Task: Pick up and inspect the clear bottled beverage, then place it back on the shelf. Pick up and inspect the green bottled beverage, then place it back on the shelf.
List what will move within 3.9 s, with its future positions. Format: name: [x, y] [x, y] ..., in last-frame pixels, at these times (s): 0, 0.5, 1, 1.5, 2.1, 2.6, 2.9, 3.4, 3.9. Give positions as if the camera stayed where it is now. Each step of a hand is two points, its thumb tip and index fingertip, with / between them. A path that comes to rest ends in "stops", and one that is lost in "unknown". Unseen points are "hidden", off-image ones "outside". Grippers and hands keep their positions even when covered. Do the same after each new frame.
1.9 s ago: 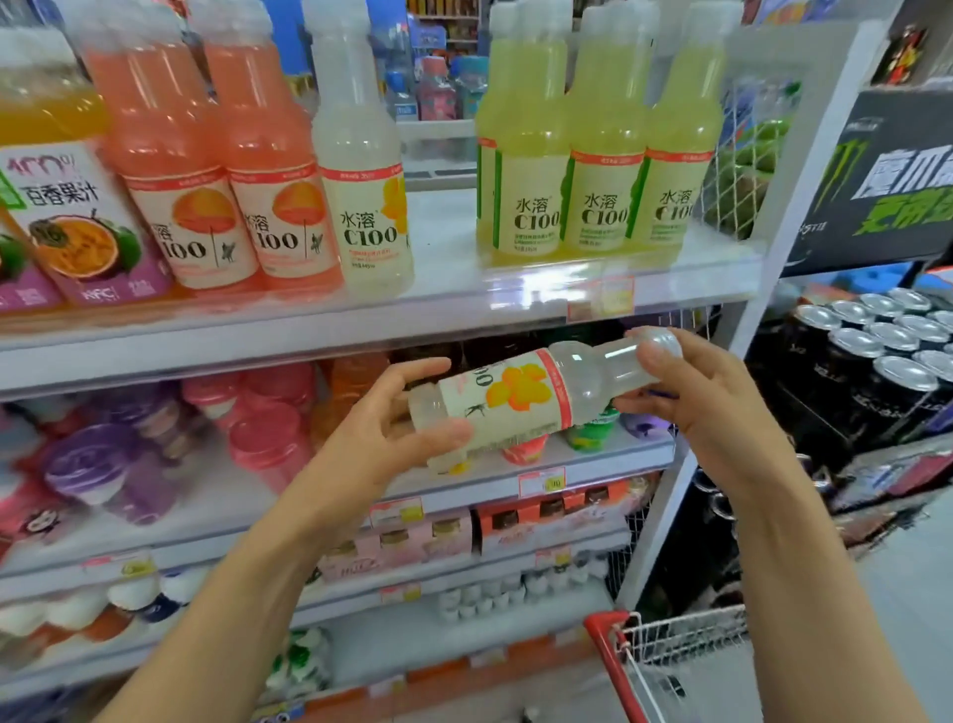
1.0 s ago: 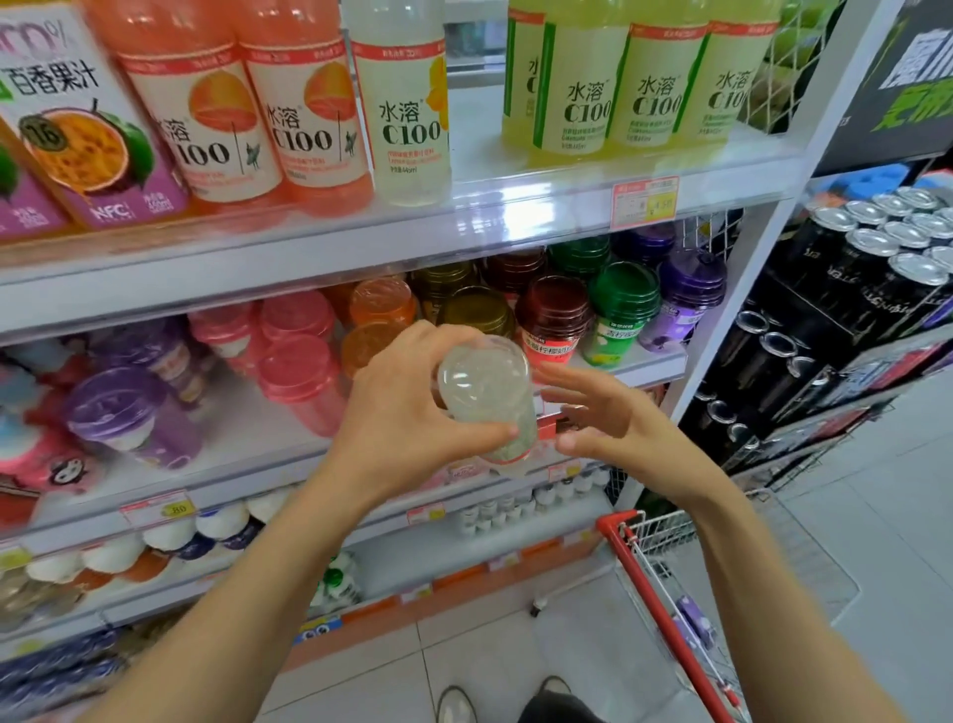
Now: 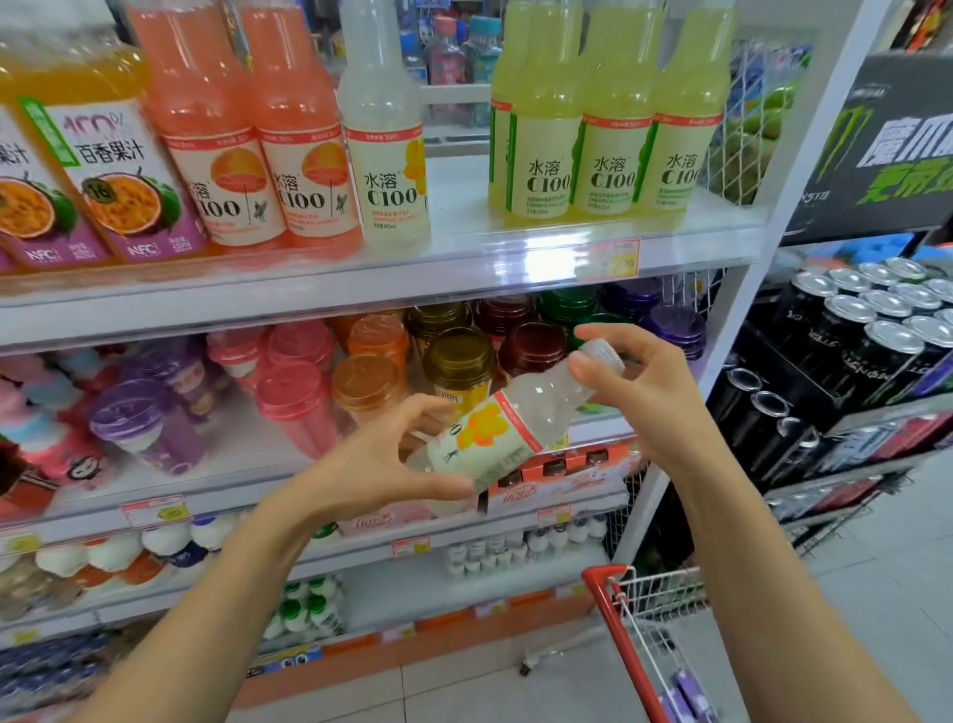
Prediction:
clear C100 drink bottle: [514, 422] [482, 282] [472, 20] [461, 122] [472, 132] stops
green C100 drink bottle: [545, 113] [545, 113] [545, 113] [545, 113] [554, 109] [658, 196] [575, 363] [525, 452] [500, 491]
left hand: [476, 493]/[468, 410] [513, 360]/[450, 304] [413, 101]/outside [408, 126]/outside [478, 176]/[477, 62] [585, 267]/[558, 168] [506, 355]/[505, 344] [476, 439]/[459, 436] [550, 497]/[505, 443]
right hand: [570, 358]/[571, 334] [505, 167]/[517, 119] outside outside outside [810, 80]/[786, 91] [653, 368]/[644, 316] [592, 465]/[581, 437] [518, 542]/[502, 466]

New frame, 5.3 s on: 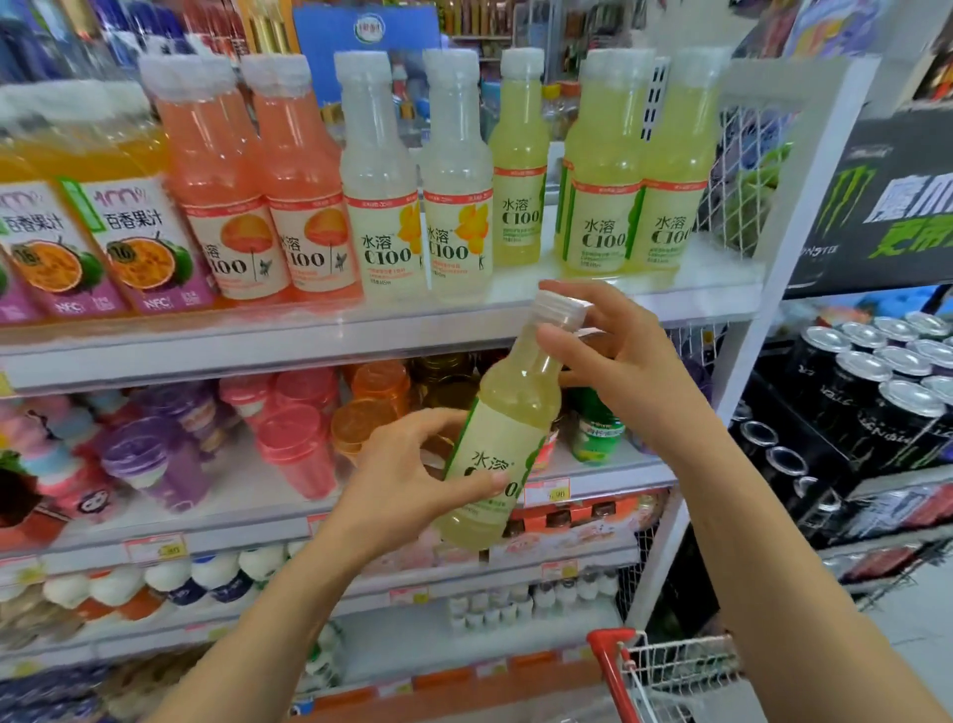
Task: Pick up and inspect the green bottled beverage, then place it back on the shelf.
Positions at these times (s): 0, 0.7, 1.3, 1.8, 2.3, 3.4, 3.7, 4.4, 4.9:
green C100 drink bottle: [509, 420] [542, 107] [523, 174] [531, 178] stops
green C100 drink bottle: [518, 164] [518, 164] [518, 164] [518, 164] [509, 181] [549, 38] [532, 144] [536, 373] [487, 444]
left hand: [509, 479]/[487, 418] [475, 174]/[456, 40] [474, 160]/[450, 37] [483, 129]/[464, 32] [473, 124]/[464, 49] outside [434, 111]/[402, 37] [482, 411]/[460, 372] [529, 461]/[490, 377]
right hand: [543, 326]/[540, 286] outside [514, 81]/[506, 49] [495, 36]/[503, 39] [496, 74]/[537, 77] outside [682, 71]/[654, 41] [644, 352]/[625, 341] [510, 511]/[490, 428]

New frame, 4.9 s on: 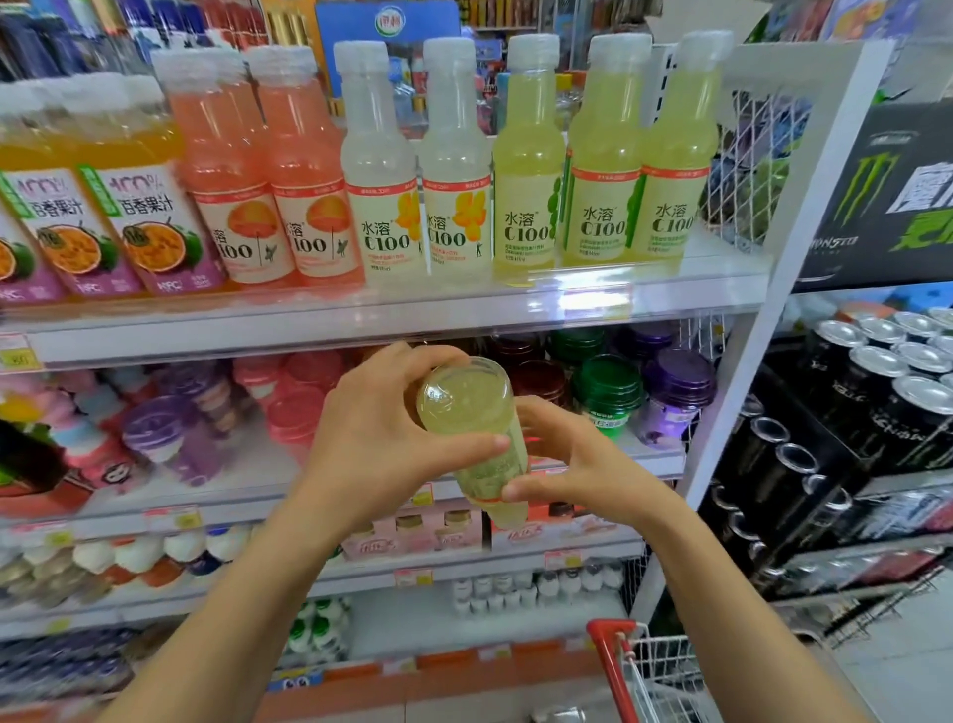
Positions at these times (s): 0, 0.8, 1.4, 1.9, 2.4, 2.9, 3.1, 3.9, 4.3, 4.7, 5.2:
green C100 drink bottle: [481, 429] [507, 367] [514, 205] outside outside outside outside outside outside hidden hidden
green C100 drink bottle: [606, 158] [606, 158] [606, 158] [606, 158] [606, 158] [606, 158] [606, 158] [607, 149] [711, 91] [688, 258] [604, 426]
left hand: [507, 440]/[478, 361] [445, 415]/[447, 351] [501, 329]/[480, 260] [521, 50]/outside [491, 108]/[468, 45] [488, 105]/[468, 40] [489, 104]/[466, 42] [563, 132]/[540, 28] [616, 149]/[588, 55] [636, 315]/[608, 253] [556, 459]/[526, 388]
right hand: [497, 493]/[482, 412] [616, 325]/[591, 325] [619, 126]/[591, 153] outside outside [480, 40]/[503, 34] [493, 65]/[508, 53] [598, 45]/[614, 32] outside [830, 157]/[802, 167] [709, 404]/[673, 403]

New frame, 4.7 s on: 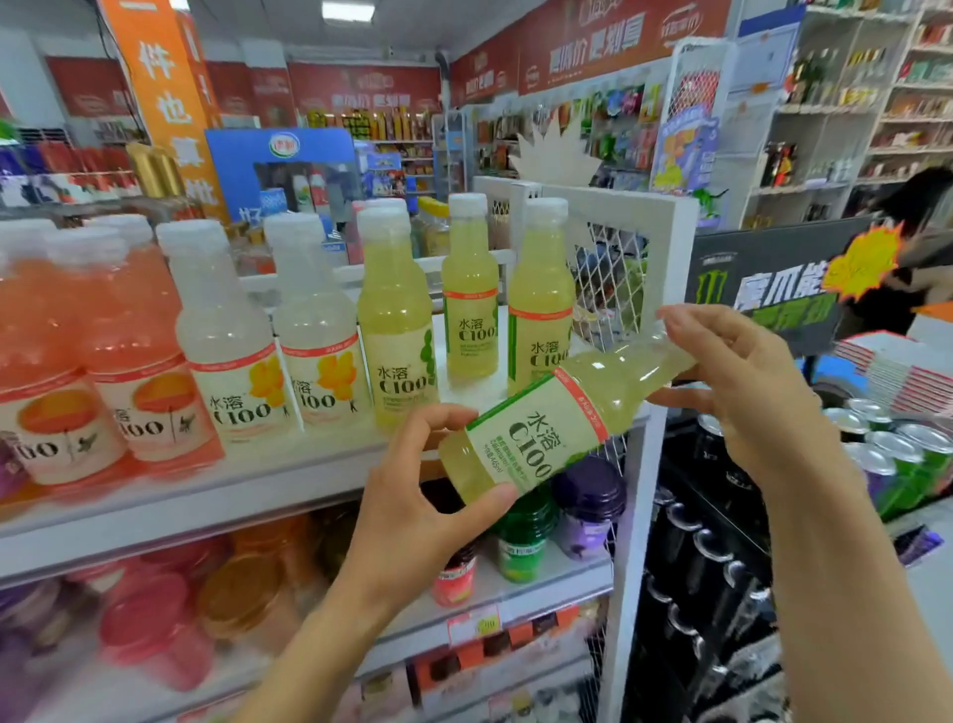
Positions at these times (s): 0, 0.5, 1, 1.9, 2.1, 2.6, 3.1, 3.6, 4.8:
green C100 drink bottle: [563, 413] [513, 594] [471, 655] [437, 636] [467, 625] [484, 578] [500, 316] [463, 295] [464, 306]
green C100 drink bottle: [471, 291] [471, 291] [471, 291] [471, 291] [471, 291] [471, 291] [471, 291] hidden [456, 276]
left hand: [516, 493]/[481, 422] [457, 667]/[420, 567] [437, 692]/[403, 608] [415, 693]/[389, 590] outside/[392, 619] [483, 660]/[464, 589] [444, 352]/[402, 279] [405, 280]/[382, 200] [393, 275]/[388, 209]
right hand: [666, 316]/[646, 319] [610, 567]/[580, 552] [558, 693]/[544, 640] [518, 640]/[487, 651] [545, 576]/[531, 561] [518, 492]/[508, 430] [506, 203]/[511, 156] [440, 214]/[438, 174] [443, 220]/[456, 204]

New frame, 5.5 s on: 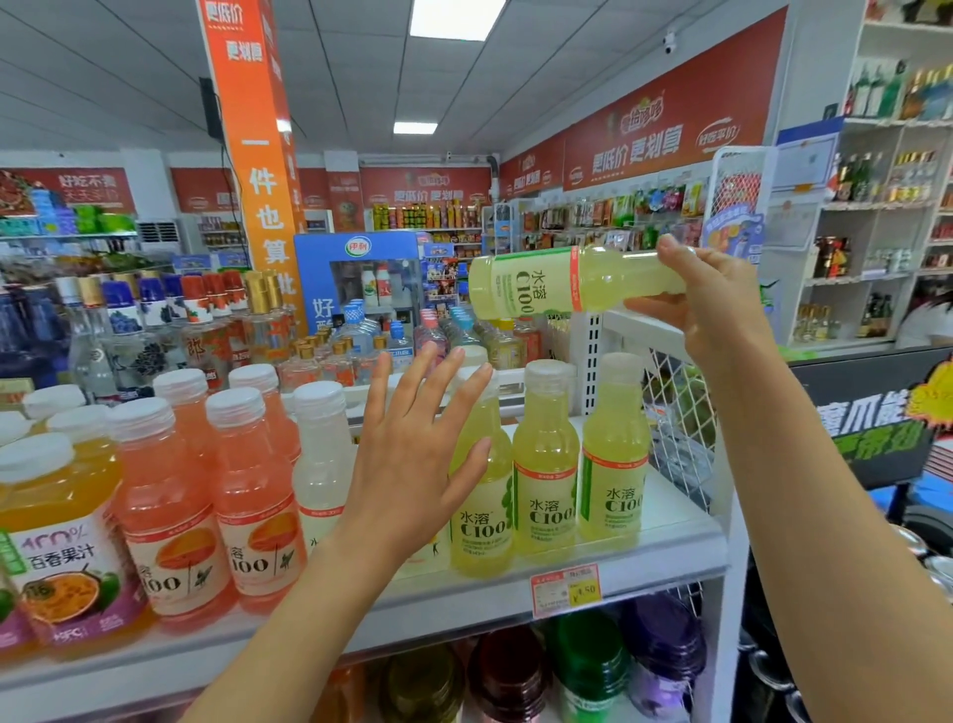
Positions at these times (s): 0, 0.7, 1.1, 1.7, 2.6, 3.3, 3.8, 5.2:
green C100 drink bottle: [578, 280] [530, 550] outside outside outside [593, 648] [651, 420] [520, 395]
left hand: [486, 432]/[482, 368] [461, 624]/[433, 520] outside/[403, 678] outside outside/[430, 695] outside/[527, 600] [568, 479]/[507, 357] [510, 422]/[485, 365]
right hand: [656, 239]/[651, 257] [652, 473]/[609, 459] [642, 659]/[611, 642] outside [619, 655]/[589, 652] [650, 519]/[625, 511] [755, 334]/[728, 338] [504, 364]/[509, 347]

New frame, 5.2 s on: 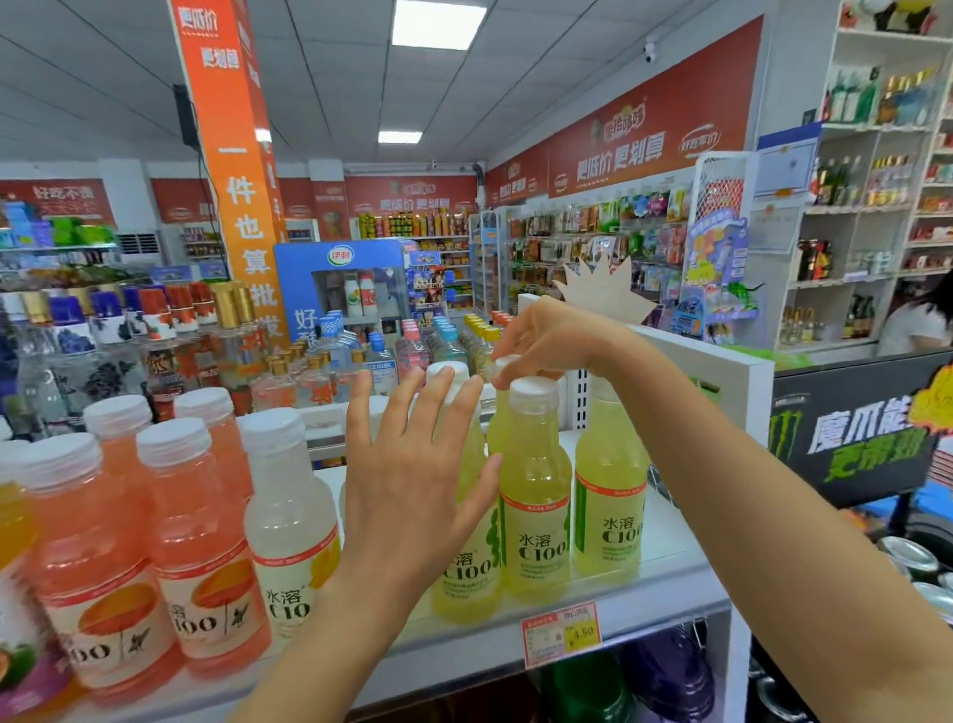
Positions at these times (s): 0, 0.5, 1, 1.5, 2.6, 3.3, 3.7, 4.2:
green C100 drink bottle: [503, 417] [518, 408] [534, 398] [552, 386] hidden hidden hidden hidden
green C100 drink bottle: [612, 477] [612, 477] [656, 448] [728, 590] outside outside outside outside
left hand: [493, 448]/[465, 384] [552, 431]/[531, 365] [554, 443]/[531, 378] [721, 677]/[676, 551] outside outside outside outside
right hand: [487, 381]/[492, 362] [563, 365]/[574, 370] [667, 355]/[673, 346] [799, 467]/[768, 453] outside outside outside [700, 646]/[676, 583]

